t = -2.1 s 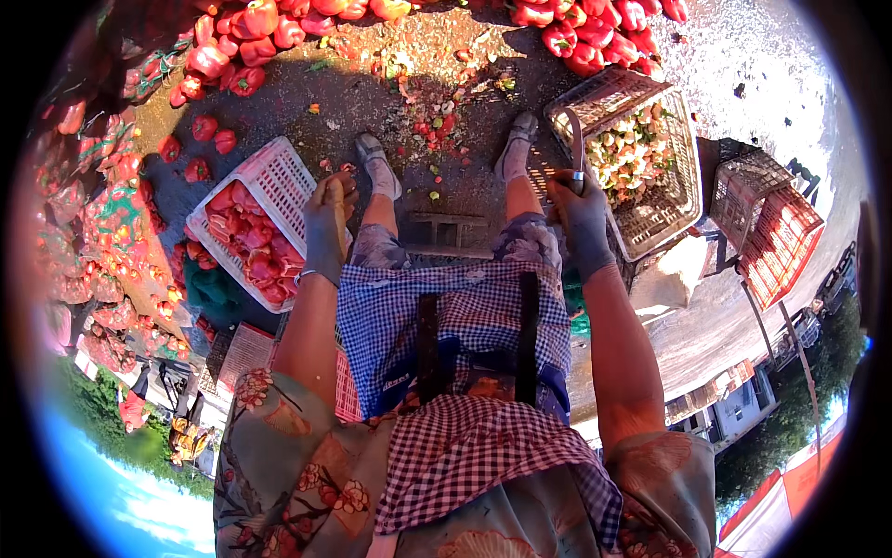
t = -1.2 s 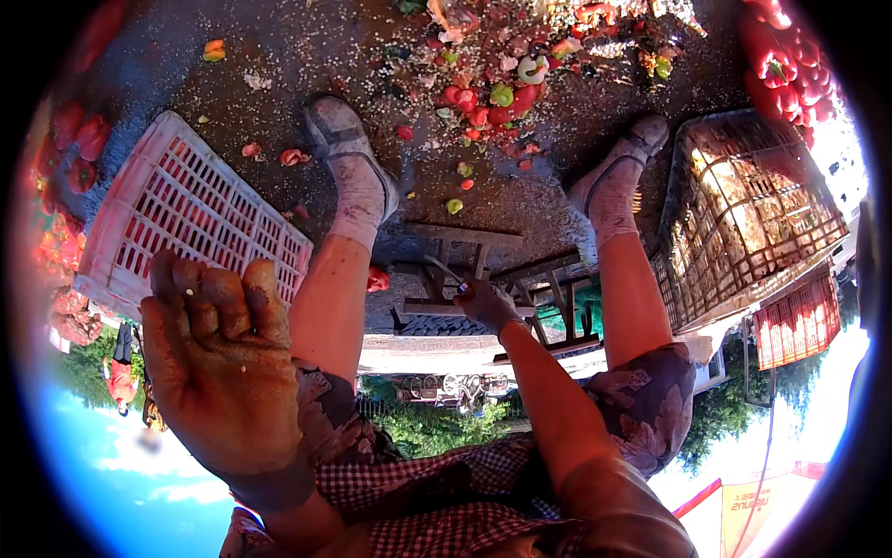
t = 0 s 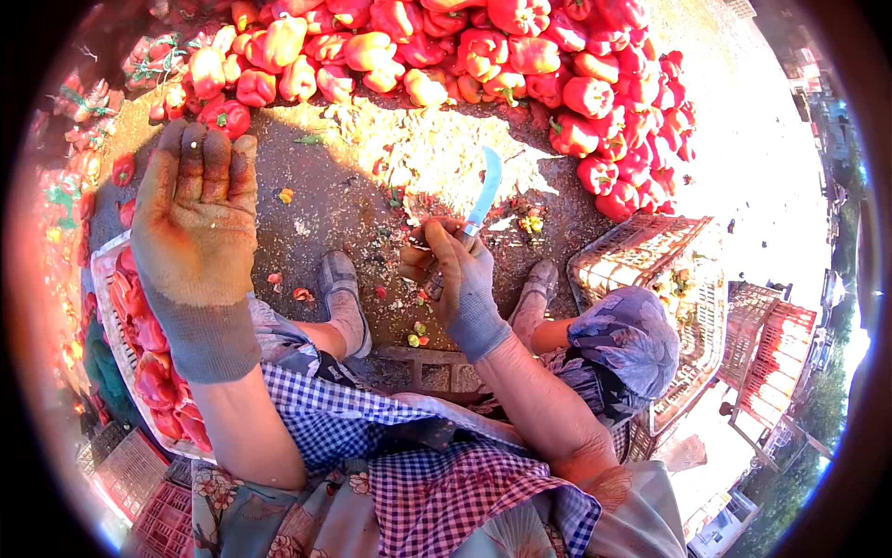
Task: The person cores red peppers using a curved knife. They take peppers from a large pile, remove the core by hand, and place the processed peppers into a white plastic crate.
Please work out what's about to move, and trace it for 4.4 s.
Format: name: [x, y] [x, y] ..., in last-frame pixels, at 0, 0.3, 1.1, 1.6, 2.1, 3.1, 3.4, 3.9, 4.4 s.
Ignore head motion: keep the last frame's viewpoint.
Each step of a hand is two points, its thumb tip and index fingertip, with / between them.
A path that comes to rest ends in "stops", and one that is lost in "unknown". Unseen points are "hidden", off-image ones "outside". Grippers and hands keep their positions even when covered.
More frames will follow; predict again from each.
curved knife: [484, 199] [637, 158] [681, 91] [667, 98] [646, 71] [501, 74] [468, 131] [532, 84] [546, 71]
red bell pepper: hidden hidden outside [502, 2] [462, 51] [420, 7] outside [473, 124] [484, 158]
left hand: [168, 160]/[189, 134] [247, 94]/[264, 83] outside [504, 24]/outside [474, 46]/[435, 24] [475, 95]/outside [429, 5]/outside [500, 144]/[456, 74] [514, 166]/[473, 98]
right hand: [440, 228]/[434, 231] [580, 155]/[570, 156] [648, 77]/[628, 78] [624, 89]/[606, 85] [604, 104]/[602, 97] [495, 137]/[497, 137] [479, 182]/[484, 182] [501, 165]/[519, 66] [509, 187]/[511, 89]

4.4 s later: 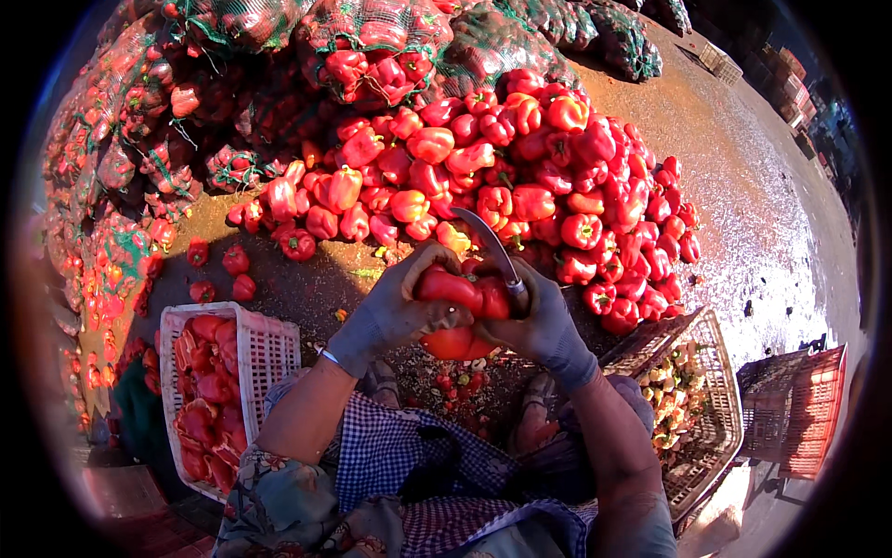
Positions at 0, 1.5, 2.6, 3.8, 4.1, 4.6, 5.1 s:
curved knife: [499, 254] [454, 193] [489, 242] [489, 252] [556, 218] [506, 209] [437, 200]
red bell pepper: [460, 310] [405, 253] [482, 304] [466, 297] [468, 303] [460, 268] [422, 298]
left hand: [463, 313]/[457, 275] [355, 230]/[389, 203] [477, 294]/[469, 257] [469, 280]/[478, 267] [462, 282]/[481, 273] [412, 249]/[447, 221] [369, 299]/[384, 269]
right hand: [477, 326]/[480, 267] [449, 236]/[446, 202] [484, 294]/[480, 273] [478, 297]/[491, 258] [521, 262]/[538, 241] [656, 265]/[668, 250] [434, 254]/[432, 250]

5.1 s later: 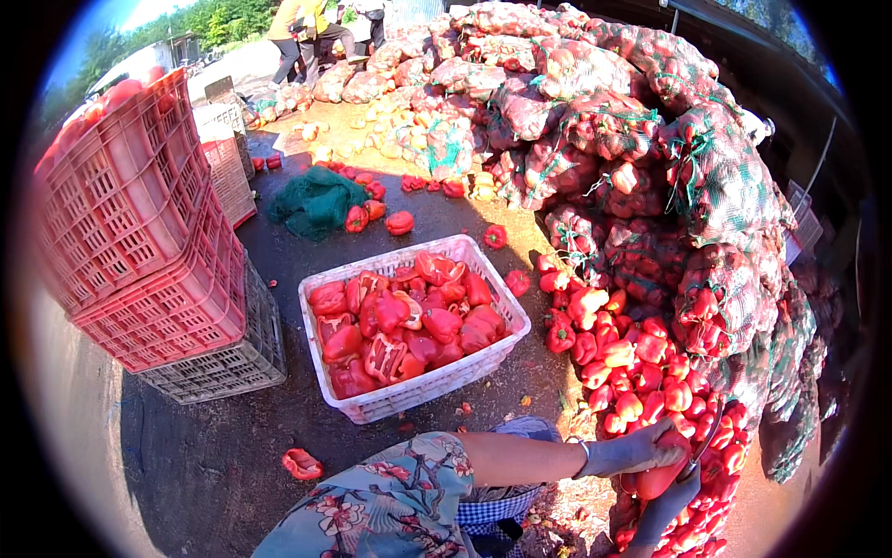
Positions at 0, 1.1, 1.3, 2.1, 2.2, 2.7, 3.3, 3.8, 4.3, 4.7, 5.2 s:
curved knife: [707, 439] [718, 492] [718, 488] [721, 524] [725, 526] [721, 526] [719, 518] [710, 497] outside hidden hidden
red bell pepper: [661, 467] [430, 271] [430, 271] [430, 271] [430, 271] [430, 271] hidden hidden hidden hidden hidden
cored red pepper piece: hidden hidden hidden hidden hidden [436, 299] [449, 247] [452, 269] hidden hidden hidden
left hand: [686, 451]/[681, 444] [481, 296]/[467, 274] [485, 292]/[472, 272] [448, 338]/[455, 314] [450, 336]/[453, 312] [452, 313]/[450, 291] [448, 248]/[443, 242] [450, 283]/[450, 261] [413, 279]/[413, 265] [377, 302]/[373, 290] [387, 261]/[383, 265]
right hand: [679, 456]/[678, 454] [679, 500]/[690, 493] [672, 505]/[686, 493] [694, 521]/[692, 521] [693, 524]/[697, 525] [686, 526]/[692, 523] [691, 518]/[693, 519] [682, 500]/[681, 504] outside outside unknown

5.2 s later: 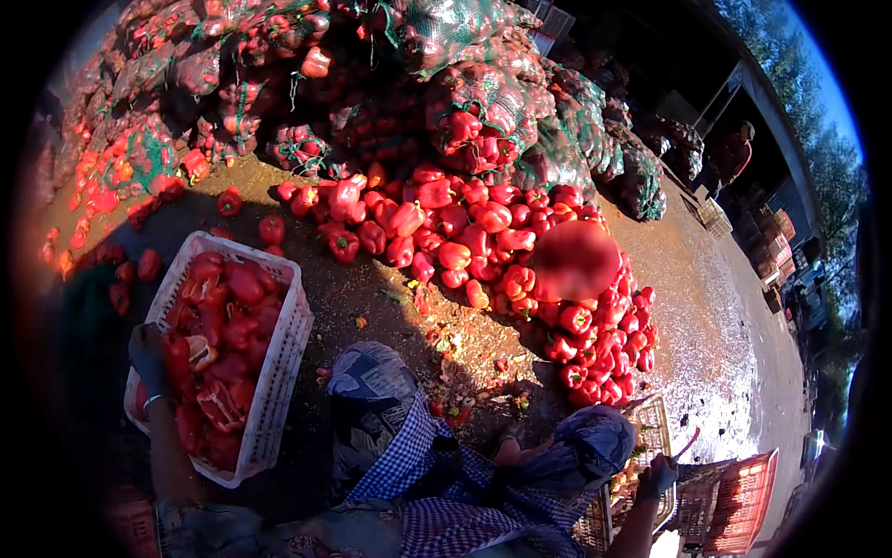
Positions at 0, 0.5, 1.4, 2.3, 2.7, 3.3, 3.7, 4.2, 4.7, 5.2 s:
curved knife: [686, 448] [680, 425] [686, 422] [605, 304] [612, 312] [590, 294] [580, 291] [557, 303] [547, 306] [538, 306]
red bell pepper: hidden hidden hidden [485, 221] [483, 216] [547, 298] [543, 308] [536, 271] [537, 276] [535, 269]
left hand: [150, 324]/[152, 330] [241, 301]/[237, 303] [245, 294]/[233, 277] [482, 228]/[500, 216] [485, 230]/[494, 208] [551, 287]/[541, 269] [553, 326]/[544, 279] [547, 298]/[533, 253] [544, 304]/[534, 255] [550, 283]/[526, 251]
right hand: [661, 457]/[662, 463] [654, 438]/[656, 439] [662, 438]/[662, 441] [581, 312]/[580, 309] [586, 318]/[584, 318] [569, 314]/[582, 291] [550, 322]/[561, 297] [541, 330]/[546, 314] [536, 333]/[542, 322] [531, 331]/[536, 321]

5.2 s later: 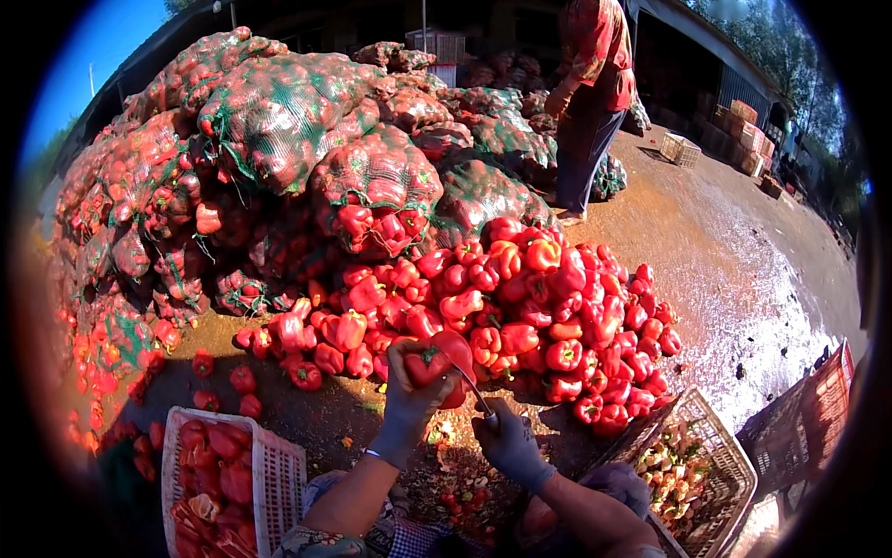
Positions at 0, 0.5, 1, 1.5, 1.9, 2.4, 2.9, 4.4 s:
curved knife: [477, 392] [497, 389] [490, 378] [492, 376] [503, 366] [486, 370] [495, 367] [470, 355]
red bell pepper: [439, 367] [414, 354] [468, 406] [462, 415] [462, 415] [459, 414] [460, 415] [445, 410]
left hand: [461, 377]/[424, 350] [423, 360]/[391, 336] [482, 417]/[465, 383] [473, 423]/[466, 391] [473, 421]/[468, 392] [478, 413]/[466, 392] [471, 413]/[465, 392] [444, 392]/[444, 385]
right hand: [477, 422]/[482, 408] [492, 418]/[501, 409] [486, 423]/[489, 385] [487, 420]/[485, 400] [487, 413]/[483, 396] [480, 416]/[482, 398] [483, 418]/[483, 401] [463, 405]/[466, 393]

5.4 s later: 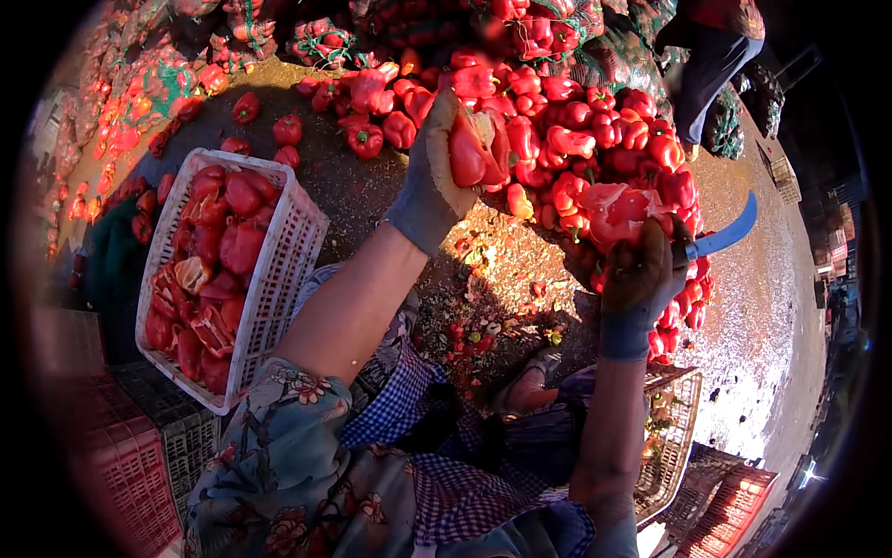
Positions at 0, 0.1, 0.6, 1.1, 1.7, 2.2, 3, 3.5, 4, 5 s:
curved knife: [722, 234] [710, 219] outside [624, 190] [656, 245] [627, 239] [602, 226] [605, 216] [598, 203] [614, 198]
red bell pepper: [477, 148] [453, 140] [455, 128] [556, 211] [614, 252] [585, 266] [563, 264] [567, 247] [577, 233] [582, 223]
torn red pepper half: [622, 216] [626, 200] [250, 192] [250, 192] [250, 192] [250, 192] hidden hidden hidden hidden
left hand: [444, 95]/[473, 102] [412, 87]/[447, 102] [402, 85]/[440, 103] [585, 239]/[586, 172] [634, 286]/[632, 223] [607, 256]/[605, 236] [590, 254]/[589, 243] [592, 223]/[589, 215] [601, 222]/[600, 210] [587, 211]/[599, 228]
right hand: [641, 224]/[657, 212] [635, 218]/[655, 198] [490, 101]/[470, 76] [588, 228]/[569, 228] [606, 279]/[604, 286] [581, 286]/[579, 293] [561, 266]/[557, 273] [565, 254]/[568, 256] [562, 250]/[562, 245] [573, 238]/[569, 245]

